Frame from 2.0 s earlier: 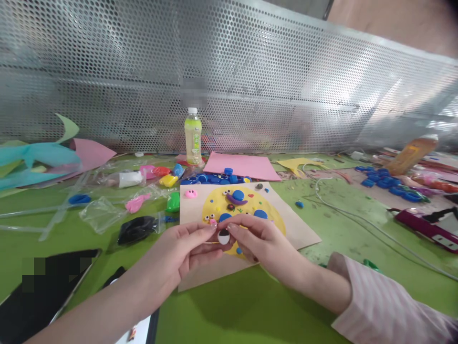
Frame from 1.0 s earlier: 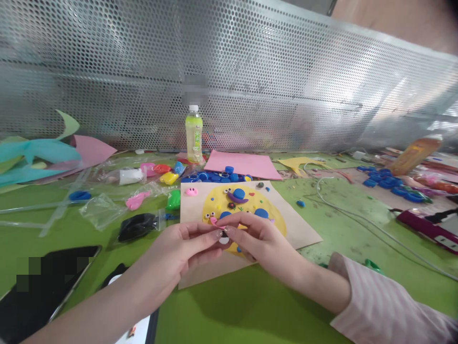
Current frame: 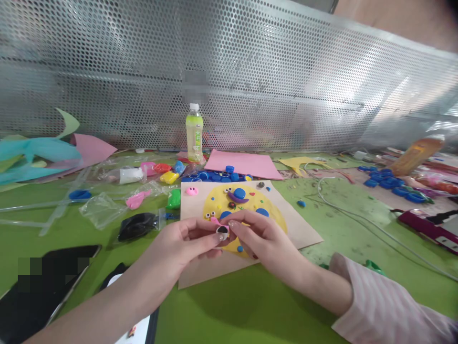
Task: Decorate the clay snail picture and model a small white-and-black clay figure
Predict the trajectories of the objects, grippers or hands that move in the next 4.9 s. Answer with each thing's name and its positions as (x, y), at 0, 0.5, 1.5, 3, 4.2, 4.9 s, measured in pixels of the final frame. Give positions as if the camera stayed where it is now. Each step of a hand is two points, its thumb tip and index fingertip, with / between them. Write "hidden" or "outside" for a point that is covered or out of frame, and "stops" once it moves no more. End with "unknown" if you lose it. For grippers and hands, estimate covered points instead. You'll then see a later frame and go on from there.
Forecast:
small white-and-black clay figure: (223, 232) (223, 234) (221, 233) (224, 236) (224, 243) (228, 244)
left hand: (226, 234)/(225, 229) (227, 235)/(225, 232) (227, 232)/(222, 229) (225, 240)/(226, 233) (228, 245)/(228, 239) (228, 247)/(228, 241)
right hand: (228, 224)/(219, 227) (239, 230)/(220, 232) (237, 231)/(222, 228) (228, 229)/(219, 227) (220, 236)/(217, 224) (222, 230)/(219, 225)

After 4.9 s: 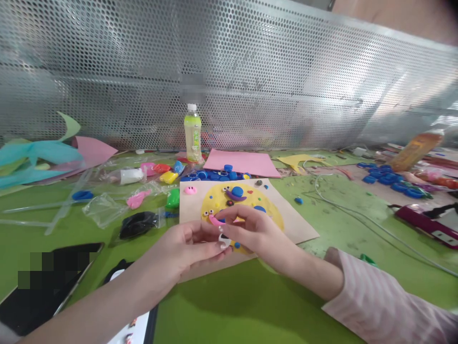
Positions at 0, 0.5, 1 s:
left hand: (225, 243)/(225, 237) (224, 240)/(224, 230) (225, 236)/(226, 227)
right hand: (218, 227)/(216, 222) (233, 219)/(223, 236) (257, 223)/(240, 220)

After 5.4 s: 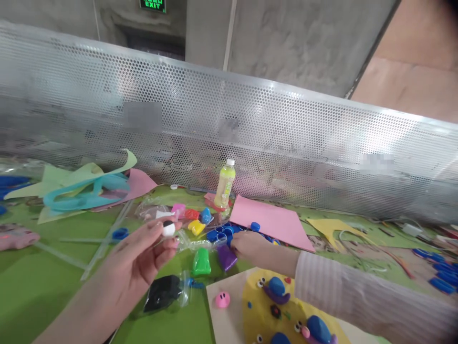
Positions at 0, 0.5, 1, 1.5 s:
small white-and-black clay figure: (168, 228) (194, 246) (192, 243) (215, 283)
left hand: (165, 229)/(168, 220) (191, 252)/(194, 236) (190, 248)/(194, 236) (217, 290)/(218, 274)

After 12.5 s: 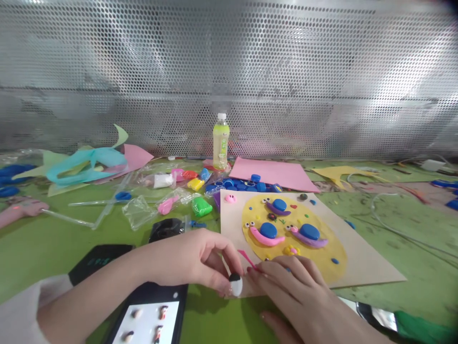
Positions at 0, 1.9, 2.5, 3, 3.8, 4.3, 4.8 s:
small white-and-black clay figure: (235, 284) (242, 317) stops
clear bag of white clay: (163, 181) (164, 179) (278, 284) (273, 288) (264, 274) (263, 279) (267, 278)
pink plastic sculpting tool: (252, 264) (295, 319) stops
left hand: (237, 297)/(242, 278) (171, 178)/(168, 175) (254, 284)/(271, 256) (270, 299)/(275, 249) (263, 285)/(261, 256) (255, 286)/(262, 258) (273, 281)/(264, 254)
right hand: (263, 304)/(250, 278) (252, 292)/(246, 285) (286, 275)/(280, 286) (288, 276)/(299, 305) (281, 262)/(300, 290) (274, 269)/(265, 284) (275, 268)/(266, 278)

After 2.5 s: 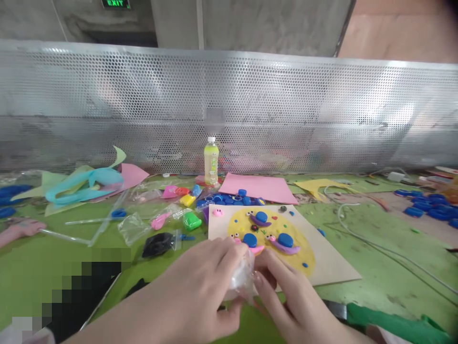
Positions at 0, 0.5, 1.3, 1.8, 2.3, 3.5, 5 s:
clear bag of white clay: (242, 278) (237, 280) (232, 271) (235, 278) (236, 275) (230, 275) (187, 199)
left hand: (232, 287)/(245, 261) (246, 299)/(248, 255) (240, 287)/(238, 262) (236, 291)/(241, 265) (248, 283)/(241, 260) (235, 272)/(236, 268) (196, 208)/(191, 194)
right hand: (256, 276)/(252, 286) (255, 275)/(263, 298) (252, 265)/(265, 287) (249, 273)/(242, 286) (249, 271)/(242, 280) (250, 306)/(230, 297) (262, 292)/(238, 271)

